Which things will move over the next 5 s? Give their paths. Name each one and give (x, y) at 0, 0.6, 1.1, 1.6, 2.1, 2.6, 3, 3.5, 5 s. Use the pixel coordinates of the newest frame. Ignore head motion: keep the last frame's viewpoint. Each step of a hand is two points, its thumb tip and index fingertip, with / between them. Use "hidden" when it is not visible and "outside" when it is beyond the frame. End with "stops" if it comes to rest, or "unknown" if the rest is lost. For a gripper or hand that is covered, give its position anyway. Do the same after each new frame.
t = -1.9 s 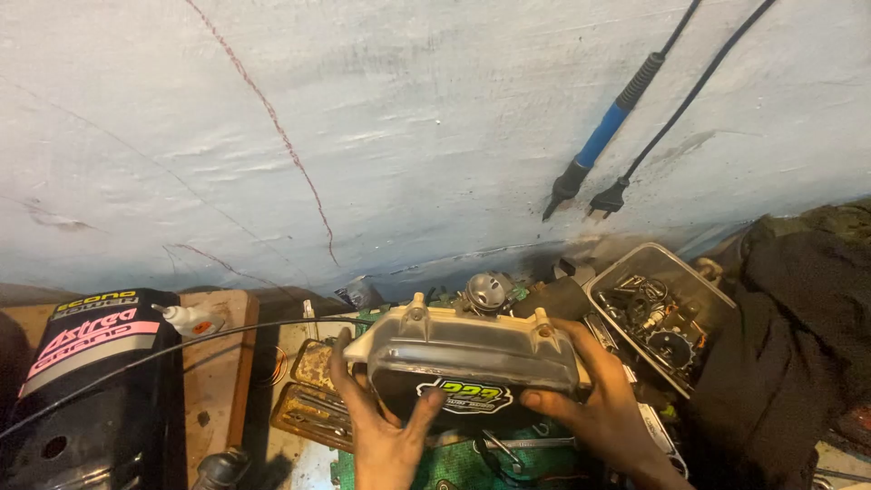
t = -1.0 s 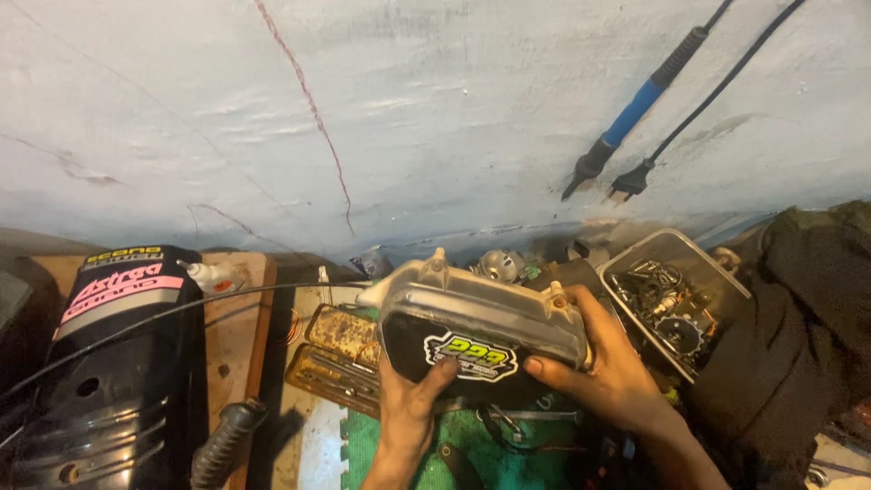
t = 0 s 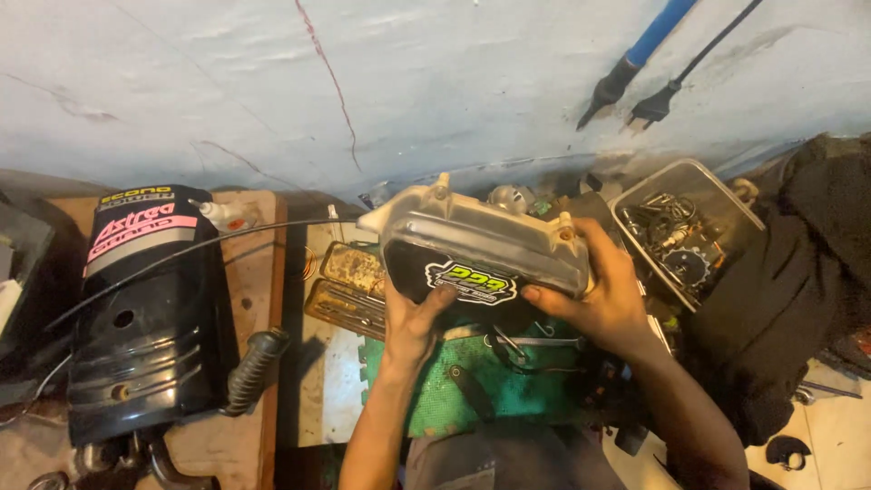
speedometer housing with 223 sticker: (476, 264) (486, 265) (474, 245) (467, 240) (466, 239) (430, 239) (434, 235) (406, 227) (415, 241)
long screwdriver with black handle: hidden hidden hidden hidden hidden hidden (562, 332) (596, 311) (576, 277)
left hand: (454, 290)/(424, 226) (459, 305)/(441, 251) (448, 278)/(431, 240) (446, 273)/(423, 235) (439, 268)/(416, 229) (404, 267)/(372, 224) (411, 261)/(379, 227) (373, 255)/(356, 220) (416, 280)/(367, 252)
right hand: (524, 294)/(545, 230) (538, 293)/(554, 220) (521, 261)/(545, 192) (518, 256)/(540, 186) (516, 270)/(555, 204) (488, 344)/(498, 323) (500, 347)/(489, 323) (569, 310)/(564, 296) (586, 298)/(571, 243)

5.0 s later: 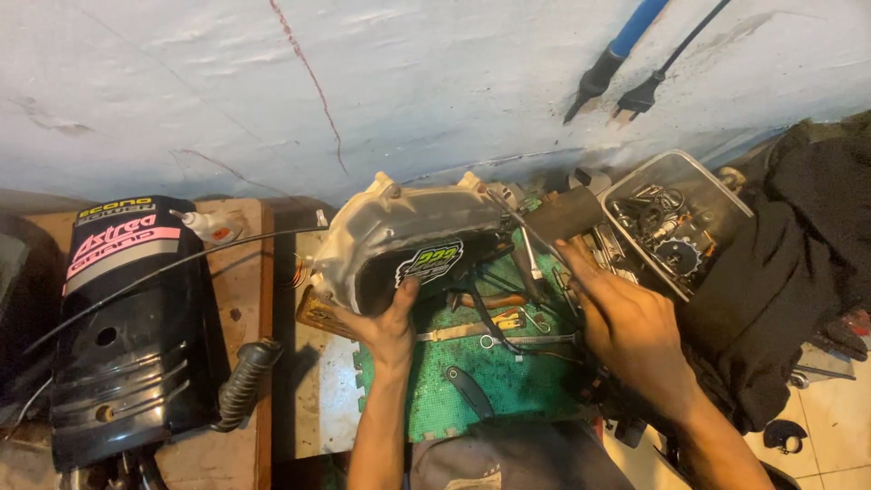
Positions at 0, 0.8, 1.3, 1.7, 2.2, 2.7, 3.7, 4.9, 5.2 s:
speedometer housing with 223 sticker: (408, 245) (407, 248) (409, 255) (406, 257) (413, 244) (417, 248) (423, 254) (437, 252) (436, 252)
long screwdriver with black handle: (572, 272) (587, 273) (577, 271) (582, 265) (571, 261) (575, 284) (587, 266) (592, 264) (589, 259)
left hand: (411, 284)/(360, 259) (423, 294)/(329, 265) (424, 311)/(348, 275) (422, 308)/(349, 274) (420, 314)/(410, 284) (423, 315)/(392, 266) (429, 324)/(417, 289) (443, 331)/(421, 296) (439, 326)/(427, 294)
right hand: (583, 293)/(564, 239) (589, 295)/(570, 238) (589, 301)/(567, 236) (588, 301)/(565, 232) (575, 288)/(553, 224) (566, 278)/(531, 255) (581, 285)/(561, 228) (566, 261)/(549, 219) (553, 242)/(547, 214)

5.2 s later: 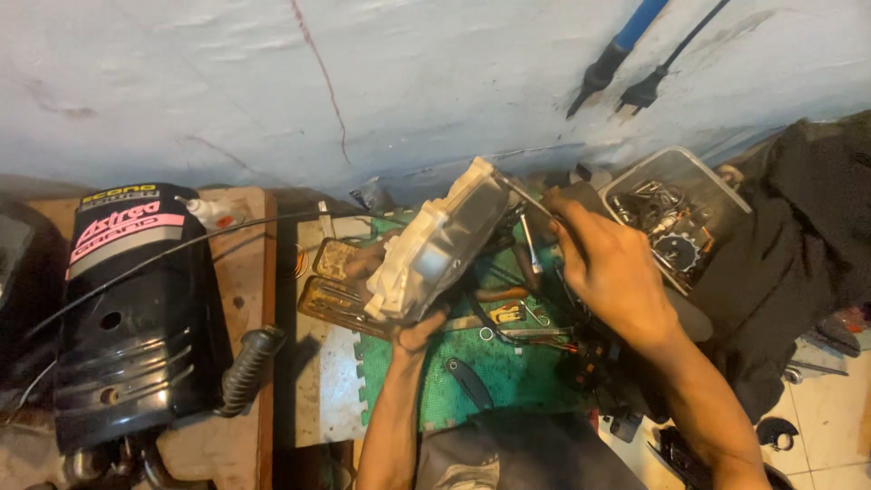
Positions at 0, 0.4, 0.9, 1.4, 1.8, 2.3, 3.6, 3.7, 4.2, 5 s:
speedometer housing with 223 sticker: (438, 245) (438, 249) (443, 262) (449, 263) (447, 255) (438, 253) (432, 209) (431, 209) (429, 212) (410, 208)
long screwdriver with black handle: (592, 245) (601, 253) (612, 256) (618, 261) (617, 257) (625, 265) (605, 291) (607, 294) (617, 275) (659, 299)
left hand: (441, 317)/(429, 286) (444, 322)/(427, 281) (412, 311)/(398, 266) (448, 323)/(383, 263) (454, 326)/(395, 262) (447, 312)/(411, 267) (468, 254)/(396, 215) (468, 254)/(398, 215) (471, 254)/(397, 211) (447, 250)/(371, 223)
right hand: (557, 229)/(551, 202) (559, 253)/(543, 198) (559, 242)/(550, 204) (559, 229)/(556, 211) (554, 234)/(549, 211) (557, 227)/(562, 216) (487, 308)/(469, 271) (484, 303)/(474, 278) (496, 284)/(474, 257) (543, 319)/(506, 258)

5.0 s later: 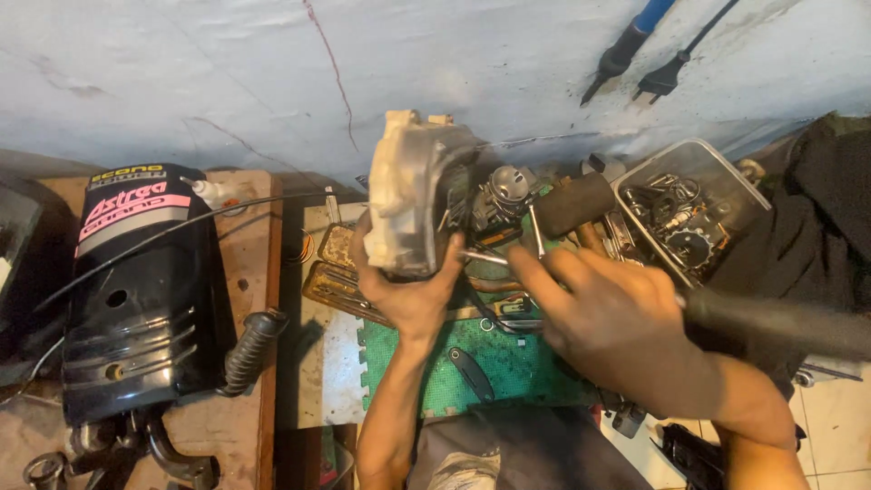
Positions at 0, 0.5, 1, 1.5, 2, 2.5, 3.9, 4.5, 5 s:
speedometer housing with 223 sticker: (419, 195) (392, 201) (393, 196) (381, 209) (370, 211) (377, 217) (352, 327) (333, 326) (365, 316)
long screwdriver with black handle: (675, 299) (697, 239) (671, 229) (627, 248) (627, 242) (684, 275) (618, 189) (588, 213) (588, 213)
black wiring harness with switch: (517, 329) (517, 329) (517, 329) (517, 329) (517, 329) (517, 329) (517, 329) (517, 329) (569, 299)
left hand: (455, 240)/(379, 209) (370, 250)/(335, 214) (380, 243)/(338, 205) (385, 256)/(328, 227) (383, 260)/(324, 235) (375, 278)/(339, 235) (337, 452)/(349, 389) outside/(333, 467) (316, 358)/(331, 305)
right hand: (552, 315)/(516, 250) (550, 274)/(536, 225) (553, 261)/(529, 218) (496, 270)/(518, 227) (514, 237)/(507, 215) (562, 257)/(556, 240) (721, 150)/(733, 148) (640, 205)/(677, 159) (448, 311)/(448, 287)

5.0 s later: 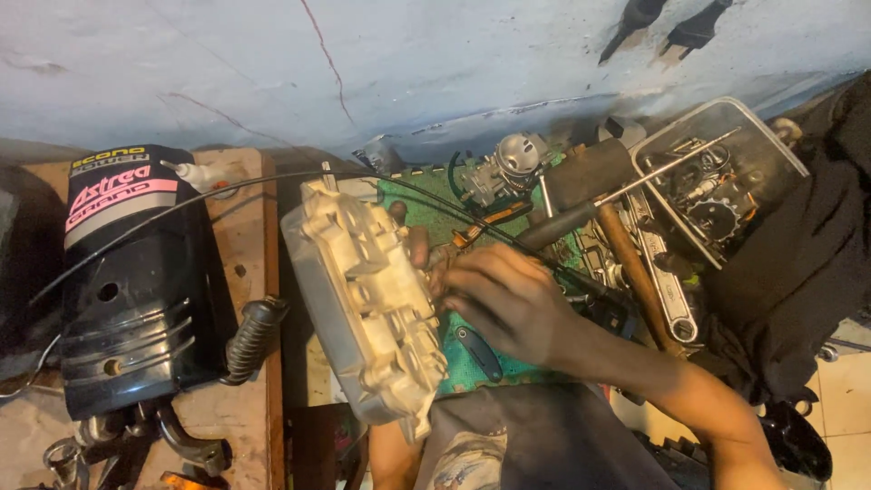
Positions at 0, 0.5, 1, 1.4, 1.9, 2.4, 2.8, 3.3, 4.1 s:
speedometer housing with 223 sticker: (365, 306) (366, 292) (370, 234) (410, 210) (490, 204) (483, 222) (489, 225) (457, 234) (445, 219)
black wiring harness with switch: (578, 293) (503, 307) (528, 331) stops
left hand: (316, 352)/(329, 296) (302, 247)/(324, 183) (320, 245)/(346, 178) (358, 250)/(374, 204) (438, 293)/(405, 213) (430, 236)/(407, 166) (440, 254)/(405, 179) (371, 293)/(410, 191) (384, 306)/(388, 244)
right hand: (449, 306)/(449, 281) (511, 306)/(507, 263) (556, 346)/(536, 313) (565, 310)/(552, 295) (556, 225)/(555, 125) (541, 200)/(518, 124) (503, 312)/(487, 213) (457, 325)/(466, 167) (429, 256)/(428, 139)

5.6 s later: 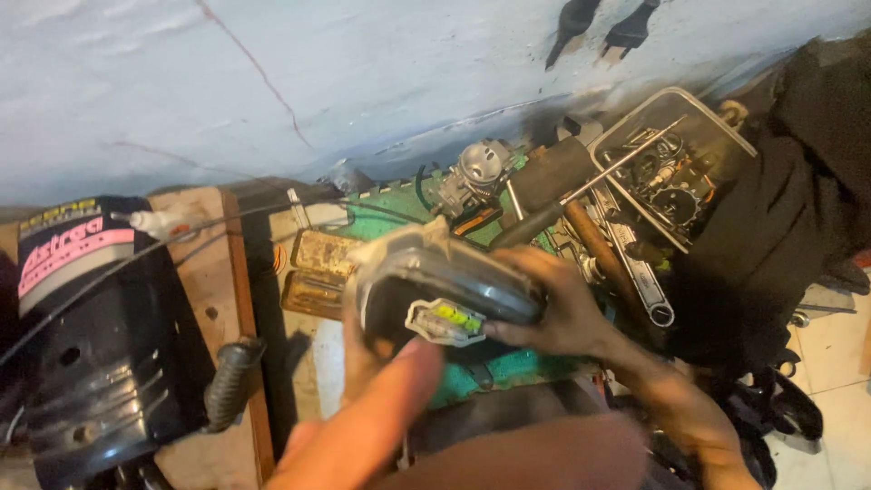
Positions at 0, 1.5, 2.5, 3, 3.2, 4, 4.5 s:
speedometer housing with 223 sticker: (442, 299) (414, 241) (391, 220) (352, 247) (331, 248) (342, 255) (337, 270)
black wiring harness with switch: (490, 362) (490, 362) (497, 361) (504, 353) (502, 347) (494, 349) (516, 324)
left hand: (422, 322)/(387, 255) (394, 277)/(352, 242) (356, 251)/(330, 223) (316, 284)/(310, 240) (291, 292)/(282, 245) (308, 303)/(320, 269) (276, 301)/(289, 245)
right hand: (488, 340)/(485, 262) (512, 249)/(505, 193) (532, 298)/(525, 271) (535, 289)/(526, 261) (530, 285)/(523, 261) (489, 299)/(500, 298) (528, 335)/(520, 286)

